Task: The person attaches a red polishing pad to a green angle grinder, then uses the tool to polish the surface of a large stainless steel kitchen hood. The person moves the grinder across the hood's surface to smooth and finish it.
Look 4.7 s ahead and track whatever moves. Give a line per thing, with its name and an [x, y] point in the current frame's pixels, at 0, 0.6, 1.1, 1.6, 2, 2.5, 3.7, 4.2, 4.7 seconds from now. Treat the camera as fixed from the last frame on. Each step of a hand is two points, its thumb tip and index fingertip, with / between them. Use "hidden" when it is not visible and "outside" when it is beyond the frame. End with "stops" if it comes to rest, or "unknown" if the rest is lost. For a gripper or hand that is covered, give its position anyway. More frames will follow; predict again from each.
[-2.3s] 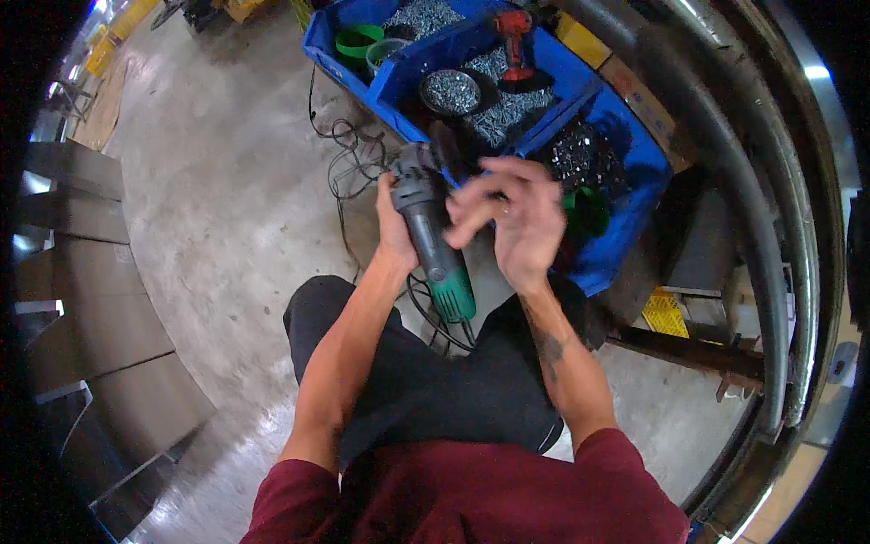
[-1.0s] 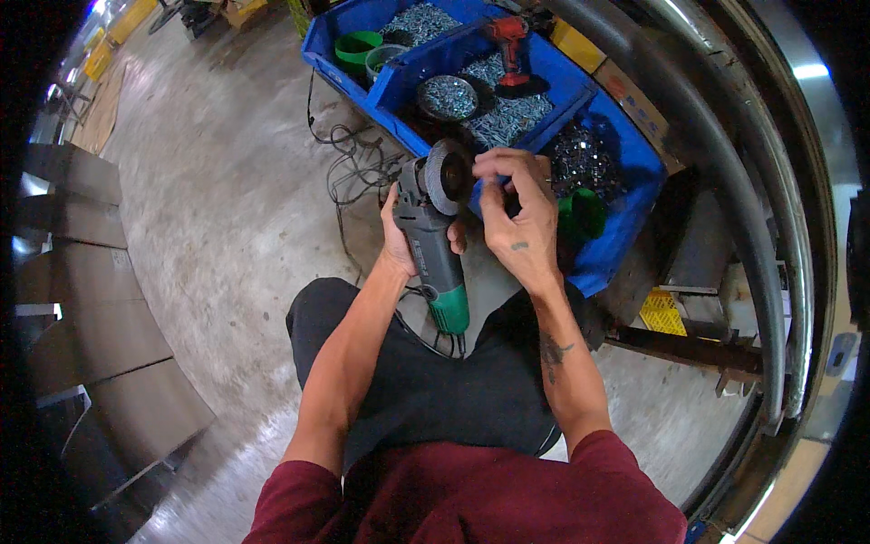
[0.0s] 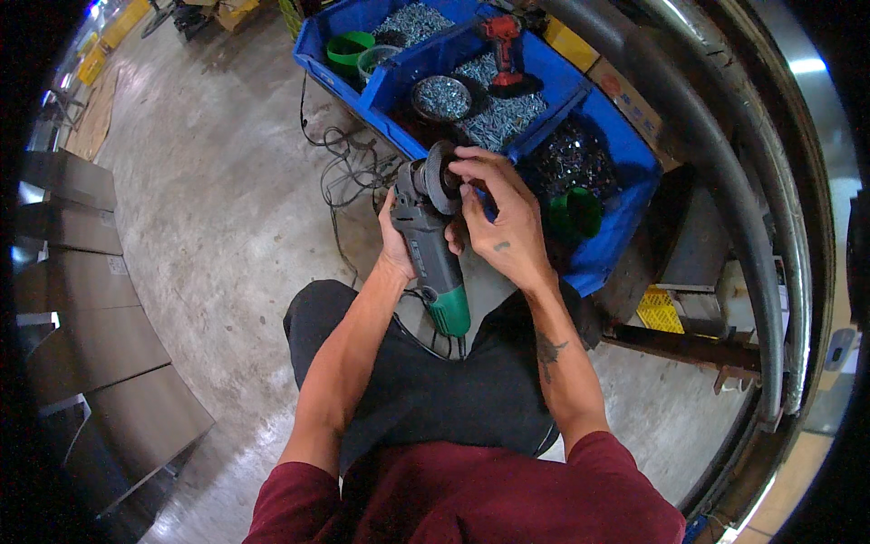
grey grinding disc: [443, 177] [444, 177] [453, 179] [531, 197] hidden hidden hidden hidden hidden
red polishing pad: hidden hidden hidden hidden hidden hidden [561, 232] [460, 146] [420, 168]
left hand: [388, 181]/[449, 195] [389, 180]/[450, 191] [389, 182]/[453, 195] [386, 178]/[444, 200] [384, 181]/[445, 195] [386, 176]/[446, 191] [378, 173]/[433, 183] [381, 179]/[436, 192] [381, 186]/[440, 198]
right hand: [465, 188]/[459, 165] [460, 188]/[461, 166] [477, 171]/[477, 177] [538, 187]/[543, 190] [524, 193]/[523, 189] [532, 202]/[536, 205] [570, 228]/[568, 206] [466, 149]/[474, 134] [437, 164]/[444, 150]

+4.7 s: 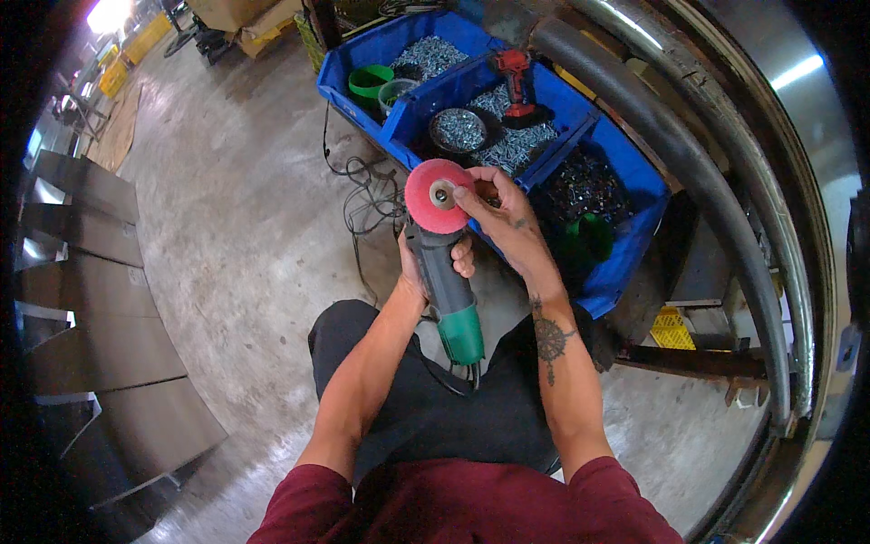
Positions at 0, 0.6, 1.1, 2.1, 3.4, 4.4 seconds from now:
green angle grinder: [444, 276] [444, 279] [445, 274] [450, 277] [451, 280] [476, 267]
red polishing pad: [439, 196] [436, 198] [436, 193] [450, 196] [456, 198] [487, 192]
left hand: [402, 213]/[458, 225] [405, 218]/[459, 230] [403, 220]/[458, 224] [418, 211]/[464, 224] [418, 213]/[466, 227] [439, 205]/[489, 224]
right hand: [455, 192]/[461, 180] [447, 195]/[456, 182] [503, 185]/[501, 184] [472, 209]/[463, 195] [478, 202]/[473, 188] [492, 197]/[487, 185]

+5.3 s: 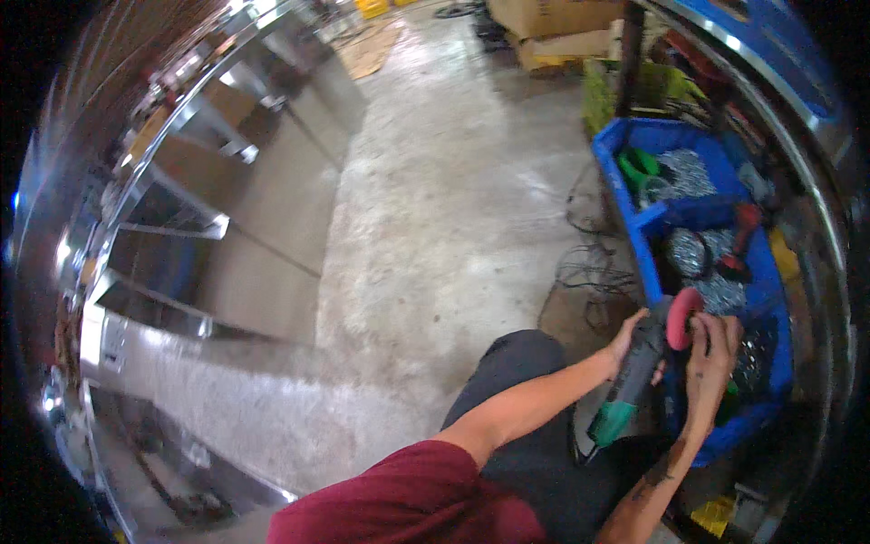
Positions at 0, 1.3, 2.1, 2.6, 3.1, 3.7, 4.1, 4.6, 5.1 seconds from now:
red polishing pad: [682, 318] [676, 318] [665, 310] [663, 311] [668, 313] [671, 315] [684, 318] [692, 327] [702, 318]
left hand: [642, 305]/[666, 346] [640, 304]/[662, 345] [630, 298]/[658, 335] [630, 297]/[661, 333] [632, 299]/[661, 336] [634, 298]/[663, 337] [642, 291]/[667, 326] [662, 305]/[672, 312] [661, 302]/[670, 330]
right hand: [699, 327]/[702, 320] [691, 324]/[698, 322] [690, 322]/[696, 319] [680, 332]/[694, 304] [692, 329]/[696, 318] [689, 326]/[694, 320] [690, 330]/[696, 319] [693, 339]/[693, 326] [713, 324]/[712, 301]

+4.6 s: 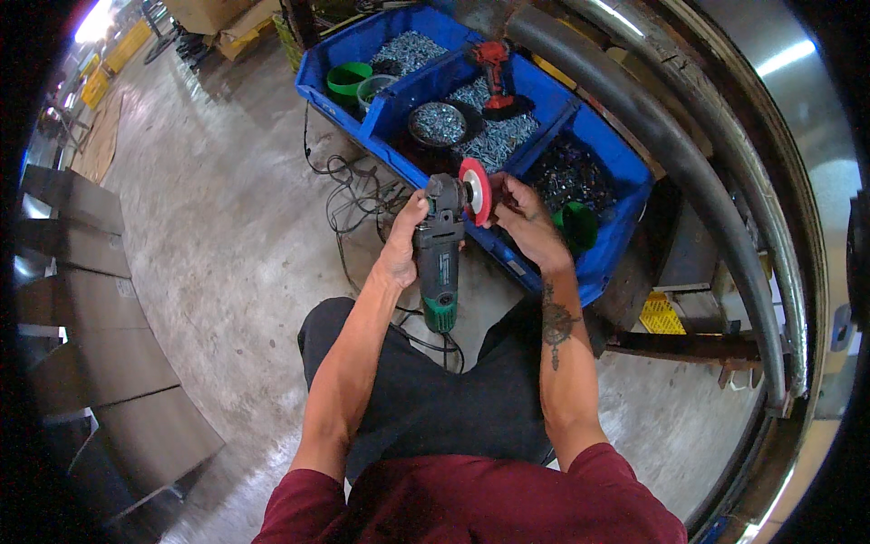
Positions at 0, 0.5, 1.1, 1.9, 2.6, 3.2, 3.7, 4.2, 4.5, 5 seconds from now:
green angle grinder: [439, 254] [448, 259] [459, 267] [385, 293] hidden hidden hidden hidden hidden hidden
red polishing pad: [476, 192] [480, 176] [496, 185] [374, 192] hidden hidden hidden hidden hidden hidden
black power cord: [355, 194] [355, 194] [355, 194] [355, 194] [229, 359] [182, 280] [178, 187] [222, 165] [144, 60] [107, 71]
left hand: [421, 196]/[446, 192] [421, 193]/[458, 208] [451, 200]/[464, 201] [338, 214]/[344, 231] unknown
right hand: [487, 201]/[478, 188] [493, 175]/[481, 154] [504, 176]/[485, 172] [378, 361]/[406, 253] unknown

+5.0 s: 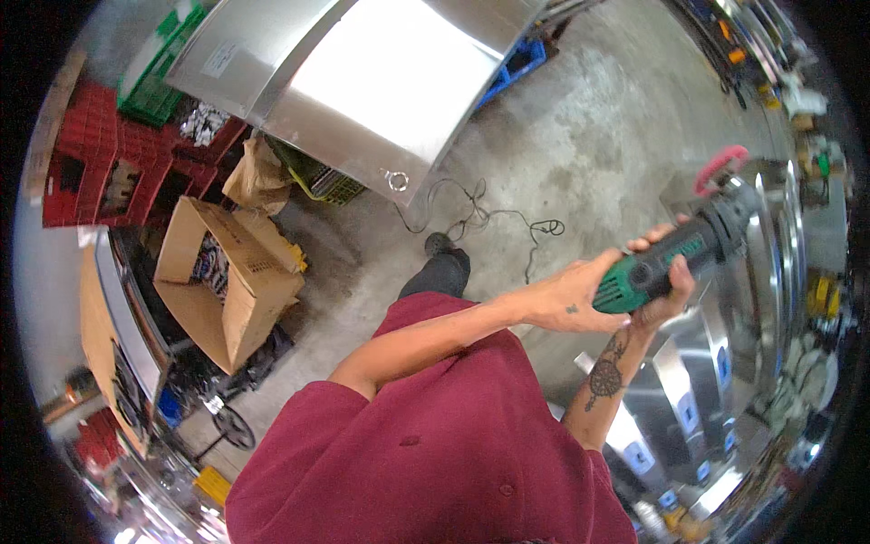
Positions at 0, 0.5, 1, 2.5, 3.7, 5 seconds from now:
green angle grinder: [673, 256] [557, 319] [443, 290] [409, 266] [394, 259] [392, 257]
red polishing pad: [720, 169] [609, 251] [482, 226] [438, 213] [428, 212] [428, 211]
left hand: [624, 329]/[625, 265] [505, 370]/[522, 307] [376, 327]/[413, 286] [305, 31]/[295, 12] [309, 23]/[296, 8] [309, 23]/[296, 8]
right hand: [676, 266]/[680, 216] [611, 292]/[608, 281] [485, 257]/[479, 261] [429, 232]/[459, 241] [418, 226]/[447, 239] [416, 226]/[445, 239]

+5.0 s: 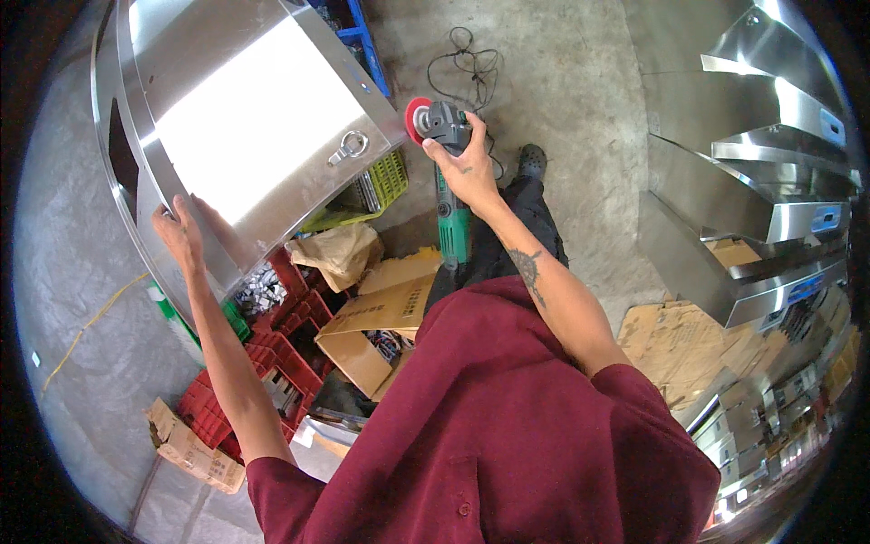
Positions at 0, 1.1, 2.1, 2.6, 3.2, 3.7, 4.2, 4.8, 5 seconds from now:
green angle grinder: [450, 188] [453, 189] [446, 191] [451, 185] [449, 187] [444, 201] [449, 182] [456, 192] [436, 205]
red polishing pad: [419, 121] [424, 121] [415, 120] [427, 117] [423, 121] [407, 127] [422, 118] [443, 125] [437, 137]
left hand: [178, 196]/[166, 205] [178, 195]/[166, 204] [178, 195]/[166, 204] [178, 195]/[166, 204] [177, 195]/[167, 204] [178, 194]/[166, 204] [178, 196]/[166, 203] [173, 178]/[163, 186] [159, 138]/[148, 148]
right hand: [426, 144]/[467, 115] [426, 150]/[472, 109] [418, 157]/[465, 114] [428, 146]/[474, 113] [425, 151]/[470, 114] [413, 169]/[463, 117] [423, 147]/[466, 111] [442, 150]/[492, 133] [430, 164]/[485, 153]

